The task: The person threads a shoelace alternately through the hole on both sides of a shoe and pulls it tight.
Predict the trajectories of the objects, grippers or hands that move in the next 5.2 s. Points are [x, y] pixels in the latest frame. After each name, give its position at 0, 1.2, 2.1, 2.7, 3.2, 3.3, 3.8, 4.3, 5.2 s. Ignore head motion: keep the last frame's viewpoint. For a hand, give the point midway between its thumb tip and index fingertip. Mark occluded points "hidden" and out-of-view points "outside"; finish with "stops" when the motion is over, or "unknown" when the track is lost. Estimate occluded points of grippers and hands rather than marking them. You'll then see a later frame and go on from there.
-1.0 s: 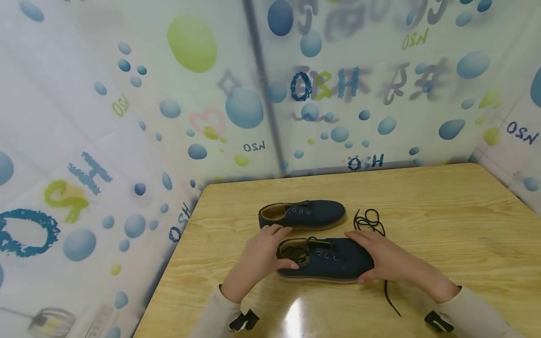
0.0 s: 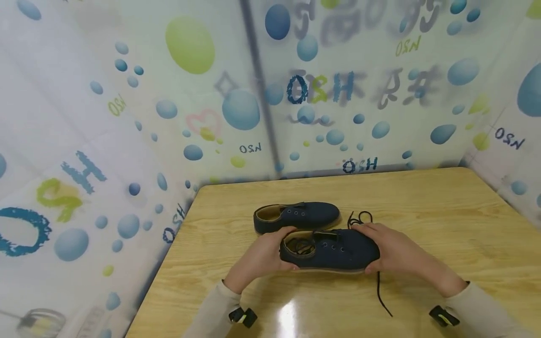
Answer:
navy blue shoe: [330, 251] [420, 205] stops
navy blue shoe: [297, 217] [297, 217] [297, 217] [297, 217] [298, 217] [297, 217] [301, 222] [313, 253] [327, 261]
black shoelace: [363, 221] [363, 221] [363, 221] [363, 221] [372, 237] [372, 238] [388, 261] [394, 265] [364, 224]
left hand: [294, 248] [383, 206] [380, 204] [315, 199] [277, 215] [275, 216] [274, 219] [280, 247] [301, 257]
right hand: [353, 249] [439, 206] [435, 206] [392, 196] [346, 226] [343, 228] [349, 237] [352, 239] [347, 204]

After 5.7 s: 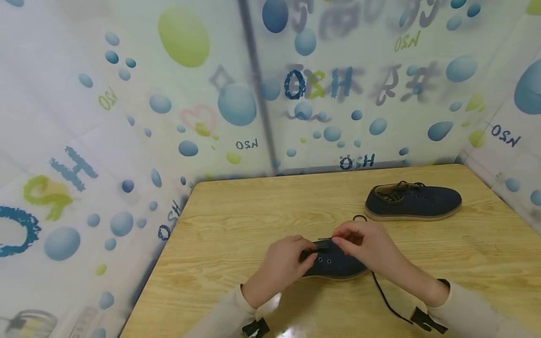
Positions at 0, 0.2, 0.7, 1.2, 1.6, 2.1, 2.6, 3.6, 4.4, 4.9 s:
black shoelace: [362, 222] [354, 228] [355, 228] [355, 229] [356, 227] [355, 226] [355, 229] [303, 223] [293, 230] [279, 200]
left hand: [313, 254] [315, 256] [316, 254] [317, 256] [324, 257] [323, 256] [314, 233] [245, 157] [263, 162] [209, 118]
right hand: [329, 240] [334, 257] [335, 267] [329, 270] [328, 263] [327, 259] stops

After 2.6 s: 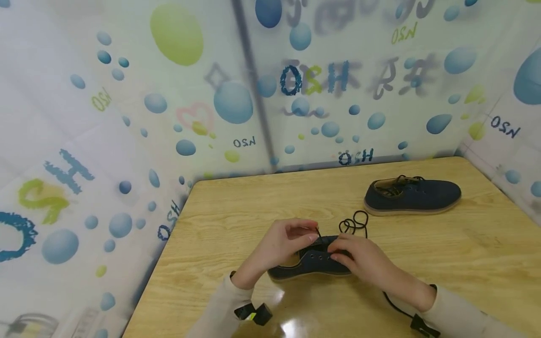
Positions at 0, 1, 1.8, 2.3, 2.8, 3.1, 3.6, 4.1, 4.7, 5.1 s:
black shoelace: [353, 225] [299, 222] [289, 230] [273, 199] [294, 237] [381, 283] stops
left hand: [312, 230] [239, 156] [258, 161] [201, 117] [311, 216] [313, 238] [315, 238] [318, 236] [323, 235] [323, 236]
right hand: [325, 257] [325, 256] [324, 255] [325, 255] [321, 242] [319, 237] [318, 234] [319, 231] [319, 232] [321, 223]

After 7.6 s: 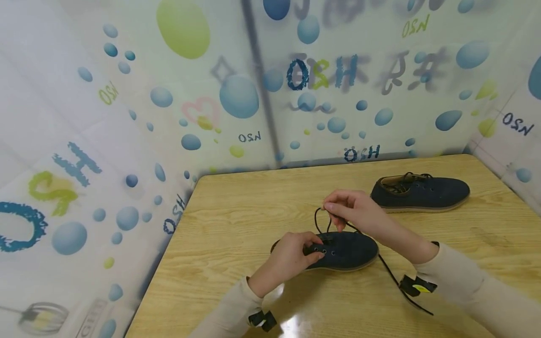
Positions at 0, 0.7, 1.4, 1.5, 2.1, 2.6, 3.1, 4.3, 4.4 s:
black shoelace: [323, 221] [323, 220] [325, 220] [325, 220] [327, 221] [320, 225] [311, 231] [279, 218] [277, 217]
left hand: [319, 251] [319, 251] [312, 244] [313, 246] [311, 250] [293, 231] [272, 215] [229, 194] [225, 193]
right hand: [320, 209] [320, 251] [319, 255] [319, 255] [322, 254] [329, 234] [326, 249] stops

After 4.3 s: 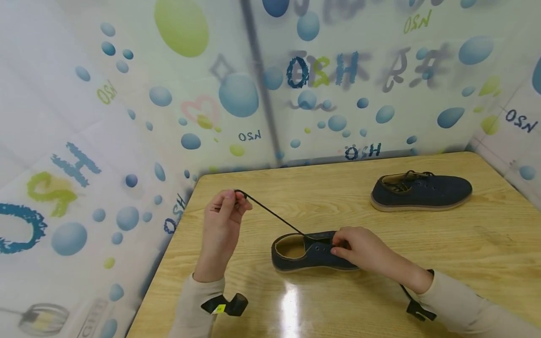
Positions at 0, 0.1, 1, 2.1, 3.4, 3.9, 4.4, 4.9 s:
black shoelace: [279, 218] [277, 217] [288, 227] [305, 242] [370, 211] [357, 208] [345, 215] [345, 228]
left hand: [229, 195] [225, 193] [270, 205] [292, 252] [318, 239] stops
right hand: [327, 252] [327, 252] [327, 252] [345, 238] [358, 197] [342, 206] [333, 218] [328, 230]

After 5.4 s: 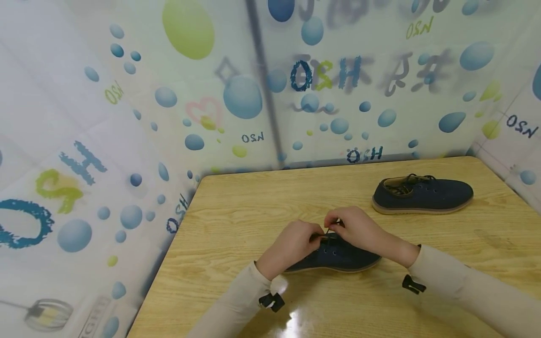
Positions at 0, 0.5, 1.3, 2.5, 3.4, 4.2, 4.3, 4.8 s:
black shoelace: [331, 227] [325, 235] [328, 231] [294, 237] [288, 228] [287, 231] [287, 229] [296, 236]
left hand: [319, 238] [318, 238] [322, 239] [263, 244] [226, 203] [220, 207] [218, 206] [279, 218]
right hand: [324, 229] [317, 231] [318, 227] [328, 239] stops

